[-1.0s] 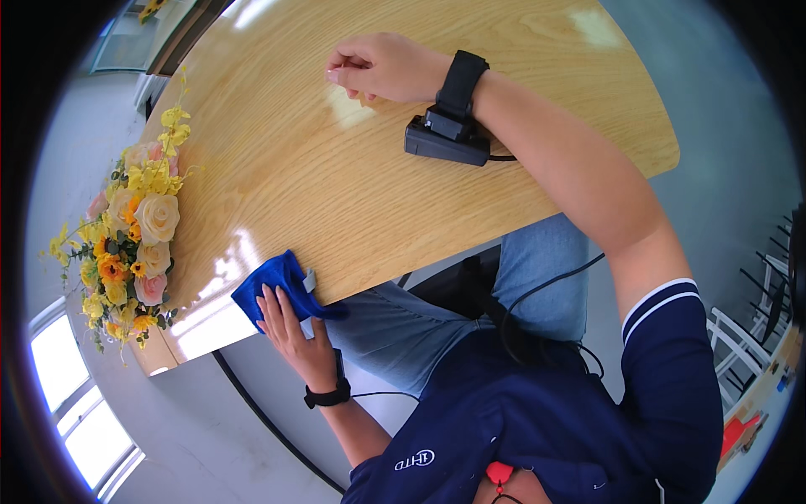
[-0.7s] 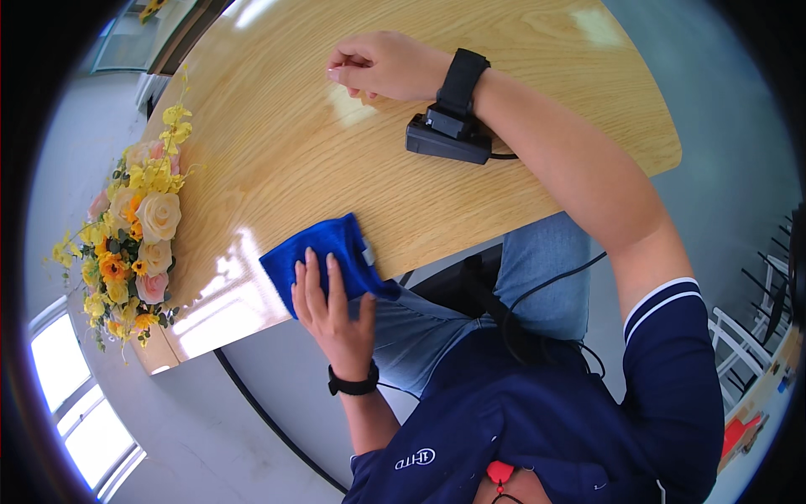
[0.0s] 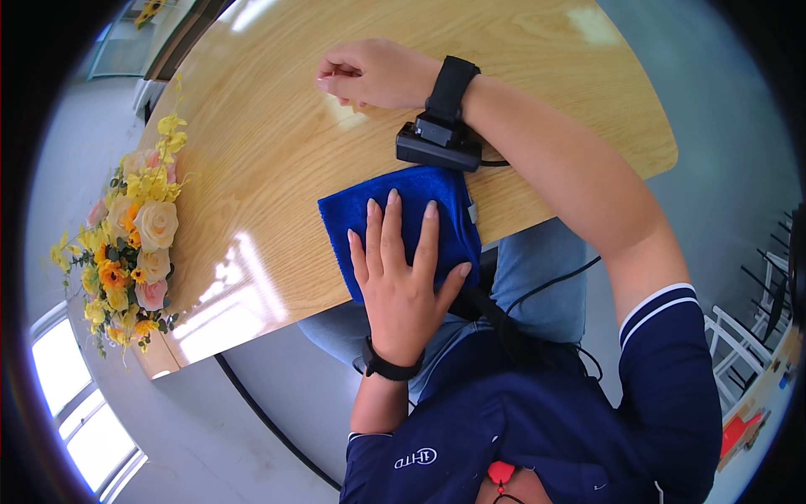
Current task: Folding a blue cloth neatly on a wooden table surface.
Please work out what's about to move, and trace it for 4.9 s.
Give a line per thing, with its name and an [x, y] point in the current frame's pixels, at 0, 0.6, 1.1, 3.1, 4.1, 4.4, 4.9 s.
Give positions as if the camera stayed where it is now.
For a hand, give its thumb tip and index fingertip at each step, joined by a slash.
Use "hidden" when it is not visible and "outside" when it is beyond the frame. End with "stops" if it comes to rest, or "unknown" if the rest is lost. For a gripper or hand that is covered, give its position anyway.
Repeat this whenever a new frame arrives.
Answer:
blue cloth: [399, 229] [314, 258] [264, 281] [289, 263] [282, 265] [309, 238] [362, 204]
left hand: [454, 262]/[431, 205] [336, 269]/[311, 235] [271, 280]/[244, 263] [303, 269]/[277, 239] [320, 276]/[289, 248] [358, 247]/[321, 213] [425, 225]/[393, 180]

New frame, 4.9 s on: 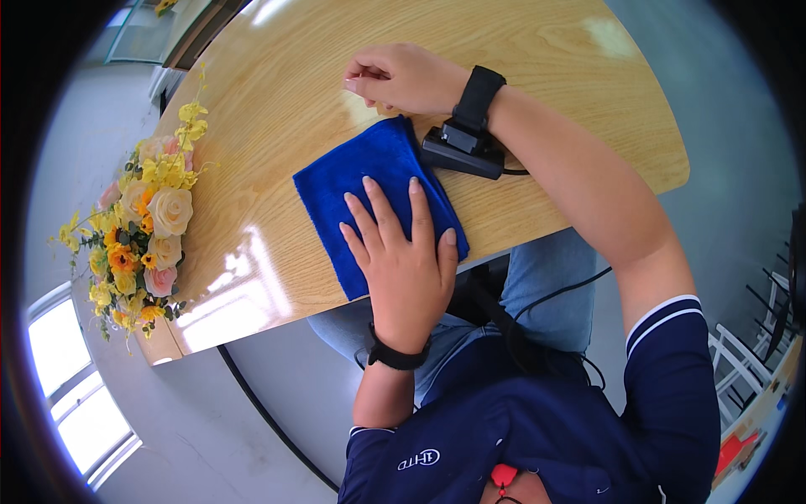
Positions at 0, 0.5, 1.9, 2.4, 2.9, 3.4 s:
blue cloth: [380, 204] [382, 206] [309, 245] [366, 217] [393, 209] [392, 211]
left hand: [442, 227]/[412, 182] [444, 238]/[416, 188] [358, 254]/[320, 222] [427, 239]/[389, 194] [457, 249]/[420, 199] [403, 288]/[408, 246]

